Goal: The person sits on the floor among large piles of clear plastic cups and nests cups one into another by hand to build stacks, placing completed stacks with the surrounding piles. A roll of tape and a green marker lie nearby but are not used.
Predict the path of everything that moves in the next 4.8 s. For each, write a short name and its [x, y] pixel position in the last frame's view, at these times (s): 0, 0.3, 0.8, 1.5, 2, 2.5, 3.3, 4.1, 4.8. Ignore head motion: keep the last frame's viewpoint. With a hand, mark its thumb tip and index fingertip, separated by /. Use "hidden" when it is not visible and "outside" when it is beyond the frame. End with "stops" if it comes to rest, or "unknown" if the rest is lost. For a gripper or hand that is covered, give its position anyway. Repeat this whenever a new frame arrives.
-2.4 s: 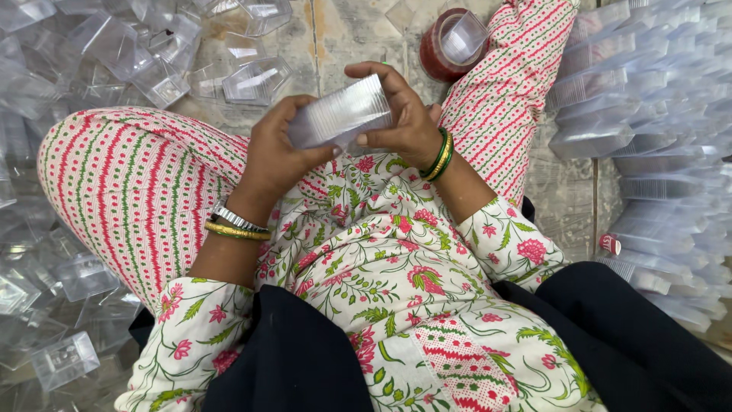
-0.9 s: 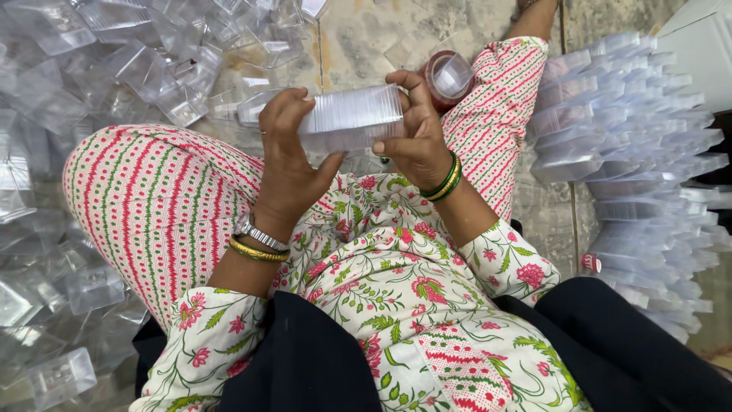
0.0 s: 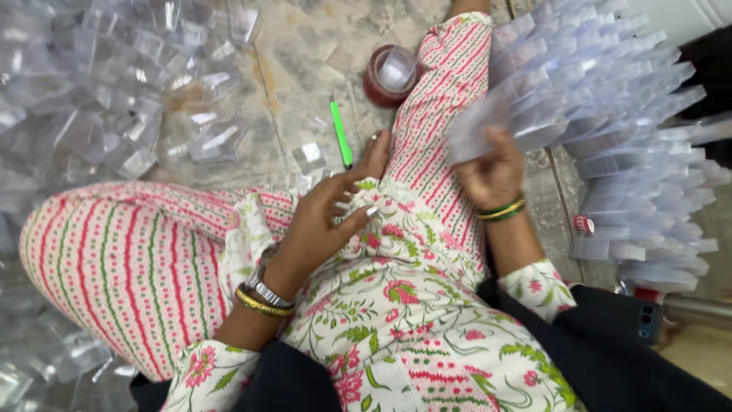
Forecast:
stack of clear plastic cups: [480, 126] [524, 158] [549, 144] hidden hidden hidden hidden hidden hidden
clear plastic cup: hidden hidden hidden hidden hidden hidden [265, 91] [274, 169] [284, 156]
left hand: [365, 217]/[357, 178] [347, 225]/[336, 195] [357, 226]/[325, 200] [343, 228]/[311, 211] outside [130, 86]/[42, 92] [240, 168]/[214, 150] [263, 192]/[258, 159] [191, 164]/[260, 170]
right hand: [487, 136]/[481, 114] [542, 142]/[518, 141] [553, 150]/[531, 139] [372, 133]/[370, 104] [326, 110]/[310, 69] [326, 116]/[311, 79] [266, 117]/[271, 111] [309, 177]/[302, 166] [315, 176]/[310, 167]

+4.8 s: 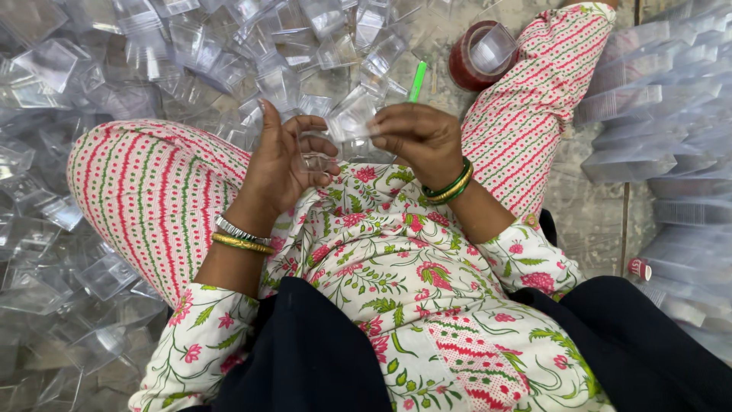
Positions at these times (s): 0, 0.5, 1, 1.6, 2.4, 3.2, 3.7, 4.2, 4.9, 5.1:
stack of clear plastic cups: hidden hidden hidden hidden hidden hidden hidden hidden [351, 134] [344, 147]
left hand: [261, 102]/[322, 125] [254, 157]/[235, 110] [40, 251]/outside [72, 39]/outside [299, 40]/outside [105, 169]/[46, 183] unknown
right hand: [376, 145]/[375, 134] [362, 152]/[360, 122] [371, 137]/[366, 101] [365, 114]/[358, 86] [377, 94]/[372, 79] [386, 91]/[381, 77] [367, 26]/[367, 13] [340, 44]/[317, 19] [374, 117]/[363, 112] [362, 127]/[351, 119]

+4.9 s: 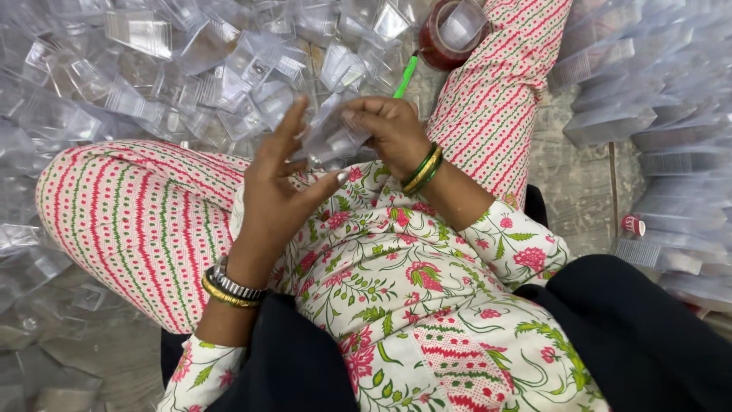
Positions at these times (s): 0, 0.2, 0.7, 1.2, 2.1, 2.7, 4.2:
stack of clear plastic cups: [329, 137] [325, 152] [313, 135] [312, 137] [304, 136] [302, 140] [268, 143]
left hand: [337, 176]/[300, 104] [337, 173]/[319, 121] [320, 173]/[288, 107] [321, 174]/[294, 109] [320, 160]/[279, 90] [318, 165]/[284, 99] [289, 147]/[263, 117]
right hand: [351, 116]/[339, 113] [340, 128]/[328, 121] [344, 129]/[335, 118] [347, 138]/[343, 124] [459, 11]/outside [340, 152]/[333, 141] [367, 45]/[364, 38]

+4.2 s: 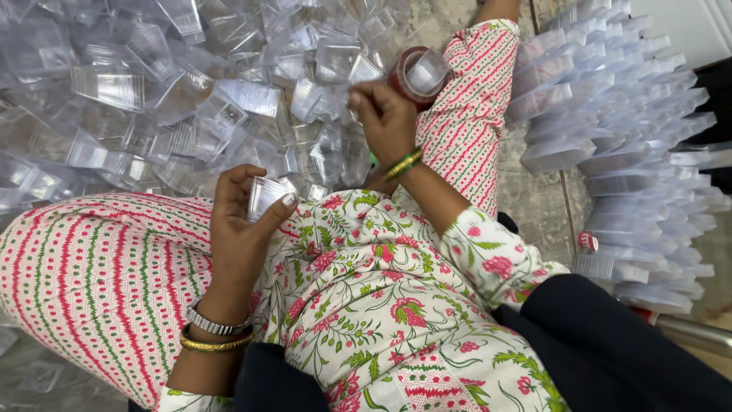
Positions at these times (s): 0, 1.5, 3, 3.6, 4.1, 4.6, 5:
stack of clear plastic cups: [270, 199] [274, 214] [281, 218] [282, 214] [292, 205] [270, 203] [271, 202]
clear plastic cup: hidden hidden hidden [363, 112] [305, 194] hidden hidden
clear plastic cup: hidden [327, 104] [327, 104] [327, 104] [327, 104] [308, 96] [316, 102]
left hand: [291, 202]/[265, 174] [280, 191]/[282, 182] [274, 186]/[284, 175] [276, 187]/[282, 175] [310, 215]/[283, 166] [228, 170]/[267, 166] [220, 168]/[273, 160]
right hand: [355, 100]/[352, 93] [341, 176]/[328, 171] [428, 74]/[440, 64] [390, 98]/[384, 96] [318, 190]/[300, 187] [310, 102]/[317, 84] [320, 101]/[328, 97]

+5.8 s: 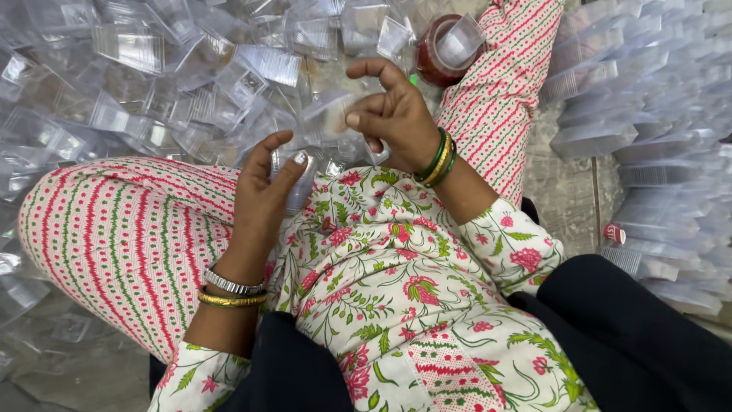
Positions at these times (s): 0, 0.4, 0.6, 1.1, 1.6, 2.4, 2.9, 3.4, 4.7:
stack of clear plastic cups: [293, 181] [310, 176] [308, 177] [281, 181] [287, 185] [308, 188] [302, 177] [288, 181] [291, 187]
clear plastic cup: [327, 116] [341, 144] [354, 130] hidden hidden hidden hidden hidden hidden
clear plastic cup: hidden hidden hidden hidden [375, 66] [327, 149] [320, 135] hidden hidden
left hand: [300, 161]/[291, 134] [327, 190]/[308, 136] [323, 187]/[309, 142] [278, 154]/[272, 144] [279, 156]/[281, 150] [311, 165]/[316, 152] [311, 166]/[300, 140] [288, 154]/[286, 135] [290, 161]/[294, 146]
right hand: [351, 118]/[352, 72] [347, 169]/[343, 116] [364, 145]/[365, 108] [377, 61]/[365, 31] [385, 62]/[368, 23] [354, 120]/[353, 68] [335, 162]/[333, 107] [344, 50]/[344, 34] [353, 49]/[357, 41]

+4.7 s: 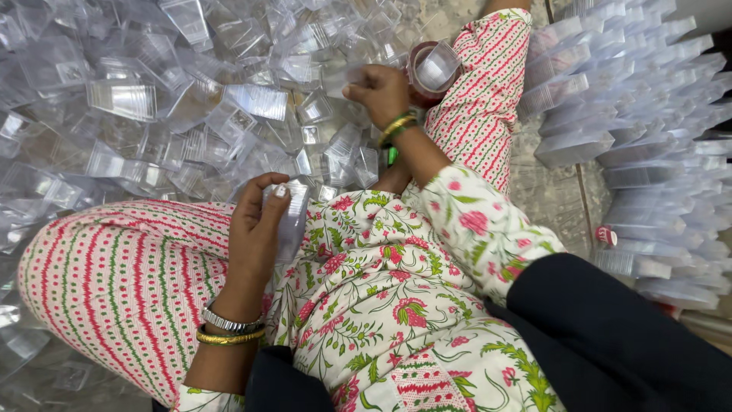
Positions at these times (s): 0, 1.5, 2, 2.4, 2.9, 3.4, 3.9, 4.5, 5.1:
stack of clear plastic cups: [286, 220] [310, 219] [315, 213] [290, 214] [284, 211] [302, 224] [333, 246] [357, 261] [431, 212]
clear plastic cup: [341, 82] [331, 179] [325, 188] hidden hidden hidden hidden hidden hidden
left hand: [284, 195]/[287, 180] [321, 211]/[303, 183] [326, 215]/[304, 167] [246, 185]/[277, 157] [229, 185]/[270, 159] [284, 195]/[301, 169] [308, 216]/[313, 175] [319, 215]/[366, 197] [331, 232]/[349, 199]
right hand: [337, 83]/[341, 75] [346, 177]/[334, 175] [343, 193]/[326, 188] [358, 137]/[353, 121] [366, 174]/[361, 163] [361, 147]/[359, 137] [361, 212]/[342, 215] [373, 338]/[411, 218] [438, 260]/[501, 165]

